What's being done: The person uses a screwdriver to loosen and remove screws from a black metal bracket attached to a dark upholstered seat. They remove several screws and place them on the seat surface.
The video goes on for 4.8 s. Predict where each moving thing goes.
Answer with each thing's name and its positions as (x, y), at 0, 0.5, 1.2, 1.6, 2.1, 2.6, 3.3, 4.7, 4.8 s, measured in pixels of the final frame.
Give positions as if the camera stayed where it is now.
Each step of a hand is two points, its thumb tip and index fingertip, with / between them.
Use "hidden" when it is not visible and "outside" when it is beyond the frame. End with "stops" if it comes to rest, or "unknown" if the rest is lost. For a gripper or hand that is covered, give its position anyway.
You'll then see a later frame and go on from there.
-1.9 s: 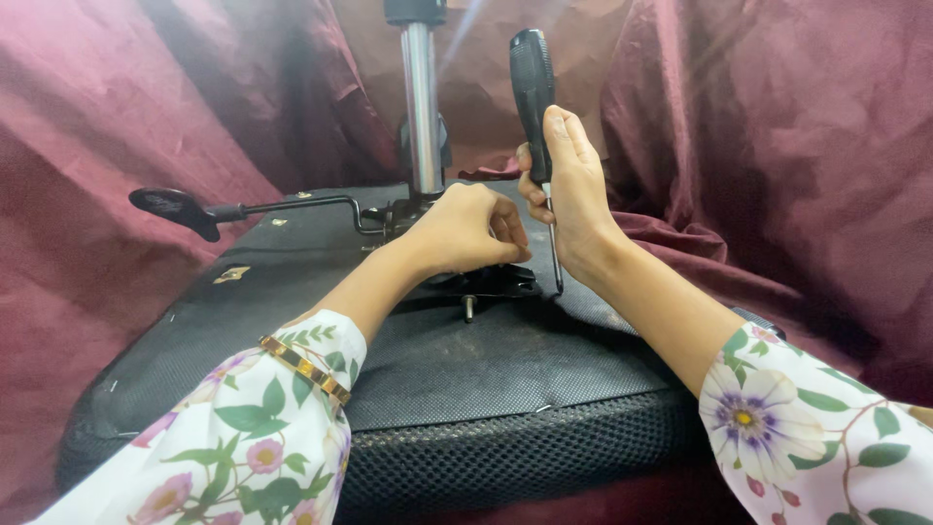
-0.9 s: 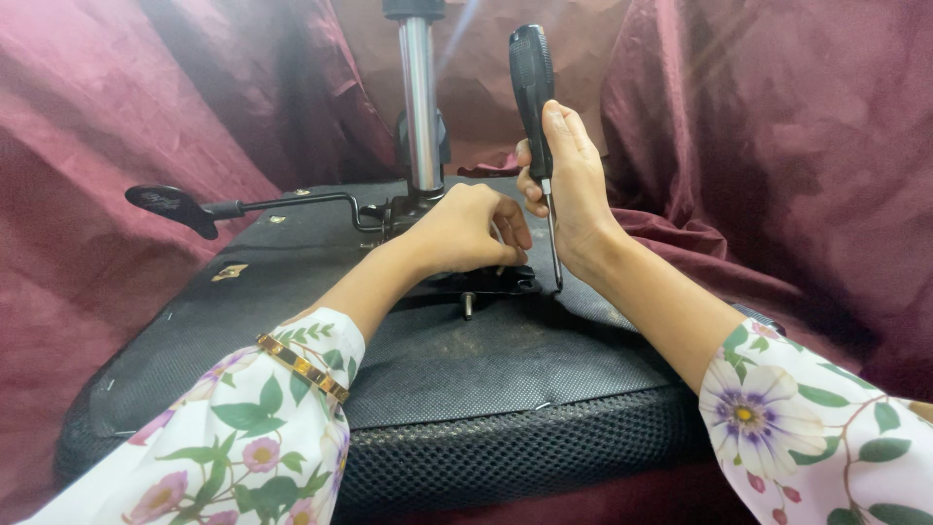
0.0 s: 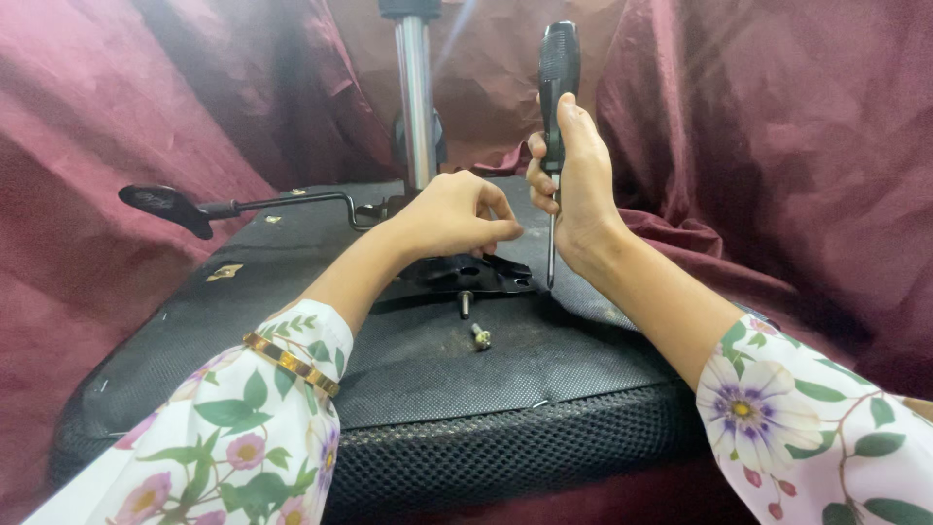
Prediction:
black-handled screwdriver: (554, 149) (559, 141) (558, 134) (465, 134) (481, 138) (459, 148) (415, 96) (449, 152) (448, 154)
left hand: (516, 233)/(508, 232) (501, 264)/(509, 257) (391, 243)/(378, 257) (433, 226)/(436, 237) (450, 249)/(465, 247) (458, 208)/(468, 220) (421, 118)/(426, 148) (453, 209)/(451, 216) (451, 219)/(449, 226)
right hand: (567, 97)/(544, 110) (583, 92)/(558, 105) (582, 94)/(548, 95) (485, 89)/(463, 78) (505, 107)/(476, 92) (450, 153)/(433, 144) (431, 367)/(352, 319) (444, 156)/(433, 125) (442, 159)/(426, 124)

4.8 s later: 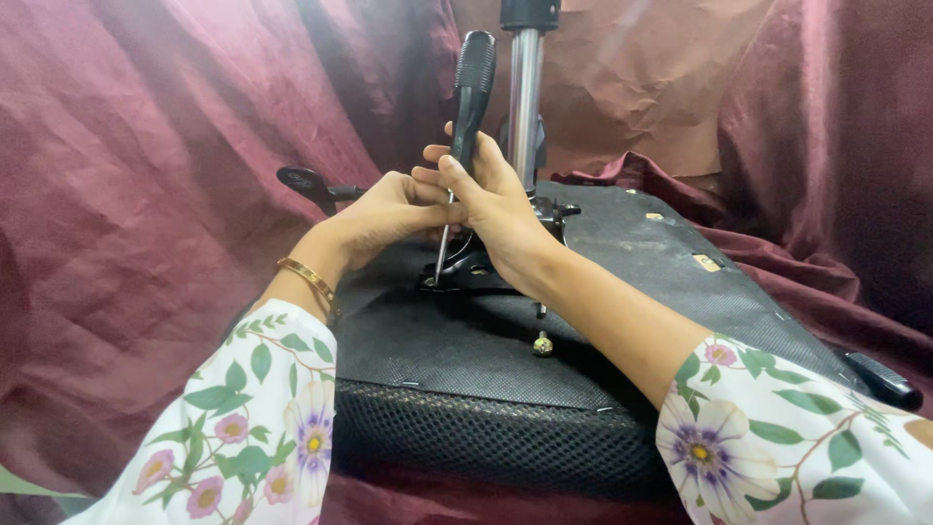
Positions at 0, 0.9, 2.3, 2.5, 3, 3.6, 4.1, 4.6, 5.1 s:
black-handled screwdriver: (461, 152) (452, 148) (444, 146) (443, 144) (431, 147) (428, 148) (422, 150) (434, 149) (447, 150)
left hand: (461, 214)/(465, 220) (457, 216)/(458, 214) (424, 295)/(439, 286) (427, 298)/(443, 287) (434, 205)/(441, 194) (444, 212)/(443, 168) (432, 187)/(442, 166) (446, 193)/(436, 179) (444, 175)/(439, 149)
right hand: (444, 156)/(445, 124) (436, 159)/(437, 117) (432, 163)/(432, 117) (434, 161)/(429, 119) (440, 165)/(439, 120) (439, 157)/(434, 124) (434, 165)/(425, 128) (422, 167)/(424, 149) (449, 150)/(444, 129)

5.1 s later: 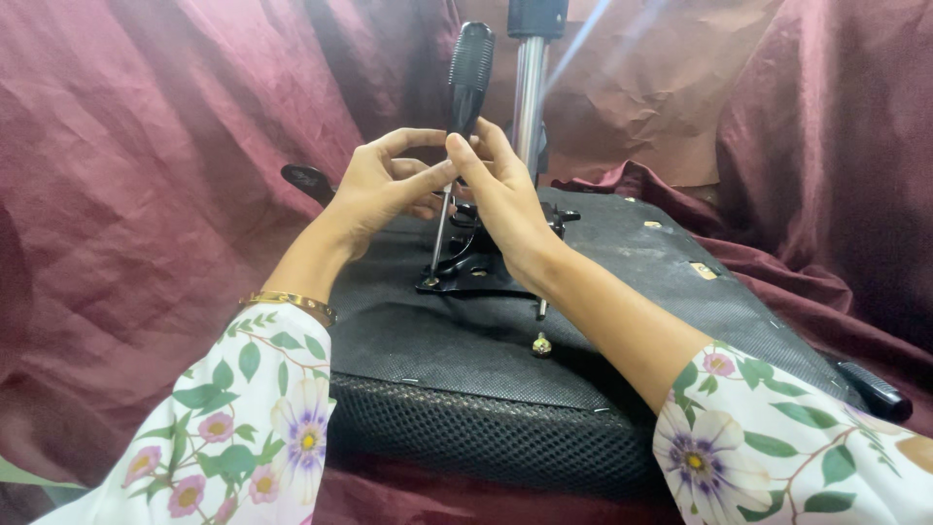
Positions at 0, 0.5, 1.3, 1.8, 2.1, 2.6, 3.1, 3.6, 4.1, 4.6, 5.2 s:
black-handled screwdriver: (456, 143) (447, 142) (456, 145) (409, 147) (429, 144) (446, 144) (459, 147) (458, 146) (453, 146) (484, 149) (514, 152)
left hand: (452, 168)/(447, 143) (436, 163)/(454, 136) (455, 171)/(449, 138) (461, 173)/(443, 154) (467, 195)/(456, 150) (446, 180)/(469, 149) (454, 180)/(456, 143) (465, 186)/(444, 138) (441, 175)/(455, 135) (464, 195)/(453, 134) (452, 290)/(468, 235)
right hand: (458, 143)/(454, 122) (460, 138)/(452, 125) (464, 134)/(459, 124) (424, 175)/(433, 165) (429, 174)/(447, 162) (442, 164)/(448, 164) (445, 161)/(440, 167) (439, 161)/(447, 158) (442, 157)/(431, 152) (442, 161)/(445, 165) (486, 129)/(481, 150)

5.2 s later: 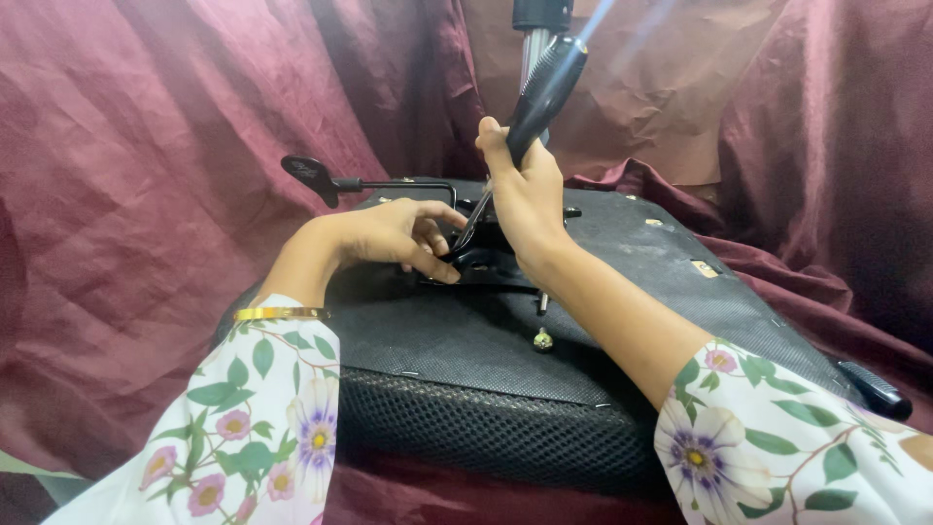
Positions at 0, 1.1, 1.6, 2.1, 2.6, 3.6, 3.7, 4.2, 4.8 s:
black-handled screwdriver: (515, 146) (513, 149) (516, 151) (516, 144) (602, 124) (597, 141) (599, 145) (616, 120) (608, 138)
metal screw: hidden hidden hidden (430, 274) hidden hidden (424, 274) (380, 249) hidden
left hand: (450, 284)/(467, 230) (431, 282)/(464, 216) (436, 282)/(458, 234) (430, 273)/(465, 234) (426, 275)/(467, 230) (435, 290)/(460, 239) (422, 293)/(459, 242) (374, 249)/(409, 207) (543, 250)/(569, 239)
right hand: (487, 122)/(481, 144) (484, 129)/(477, 154) (489, 129)/(482, 157) (492, 117)/(482, 146) (591, 80)/(571, 115) (576, 109)/(590, 106) (579, 110)/(593, 107) (596, 95)/(608, 85) (591, 89)/(604, 104)

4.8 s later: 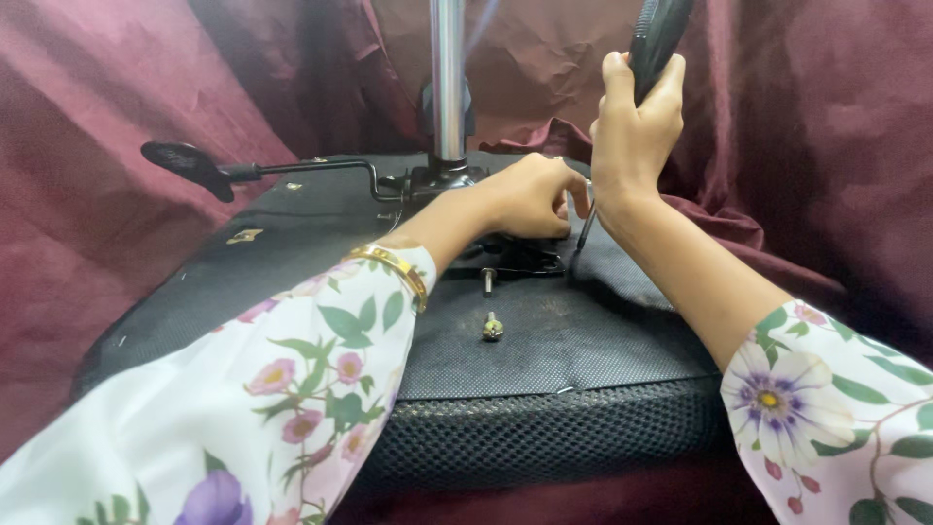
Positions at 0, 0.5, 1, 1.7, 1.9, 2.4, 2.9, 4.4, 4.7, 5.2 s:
black-handled screwdriver: (631, 105) (630, 101) (666, 68) (661, 77) (665, 77) (682, 68) (638, 75) stops
left hand: (558, 227)/(579, 213) (593, 214)/(599, 190) (557, 226)/(585, 203) (550, 231)/(579, 210) (552, 232)/(580, 211) (553, 233)/(580, 212) (585, 212)/(602, 194) (639, 111)/(638, 105) (632, 105)/(619, 110) (637, 109)/(630, 109)
right hand: (616, 54)/(624, 69) (618, 55)/(628, 63) (651, 34)/(660, 28) (641, 52)/(649, 44) (645, 56)/(659, 40) (668, 46)/(674, 44) (630, 60)/(618, 62) (650, 78)/(634, 76) (619, 82)/(641, 74) (654, 81)/(638, 74)

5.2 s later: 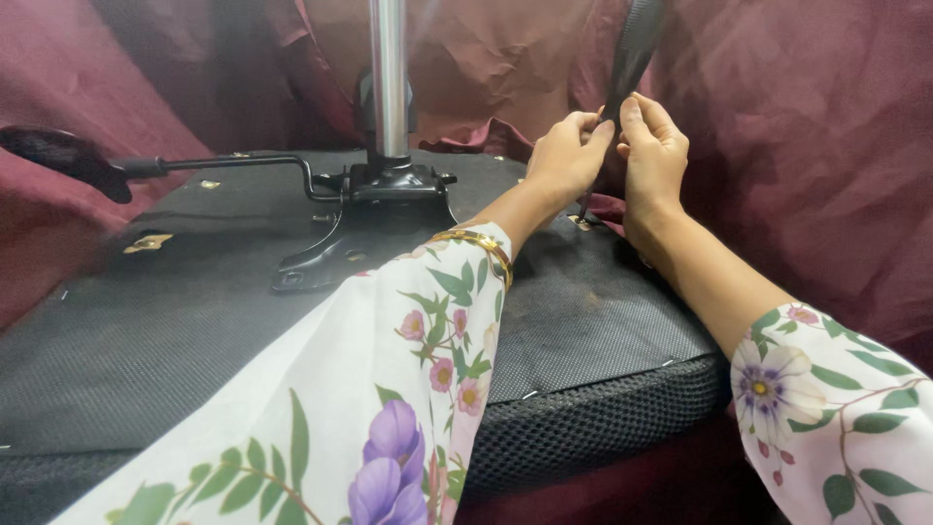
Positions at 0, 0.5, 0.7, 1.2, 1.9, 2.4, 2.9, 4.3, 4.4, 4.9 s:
left hand: (611, 124)/(599, 125) (617, 132)/(597, 131) (616, 146)/(602, 132) (613, 125)/(602, 132) (616, 119)/(605, 113) (611, 130)/(596, 120) (612, 123)/(602, 114) (603, 138)/(587, 125) (609, 144)/(593, 127) (612, 134)/(594, 123)
right hand: (628, 101)/(613, 94) (608, 102)/(637, 93) (618, 100)/(623, 98) (626, 98)/(602, 94) (621, 92)/(624, 97) (604, 65)/(633, 76) (618, 78)/(627, 75) (589, 99)/(607, 91) (599, 95)/(620, 85) (607, 90)/(639, 72)

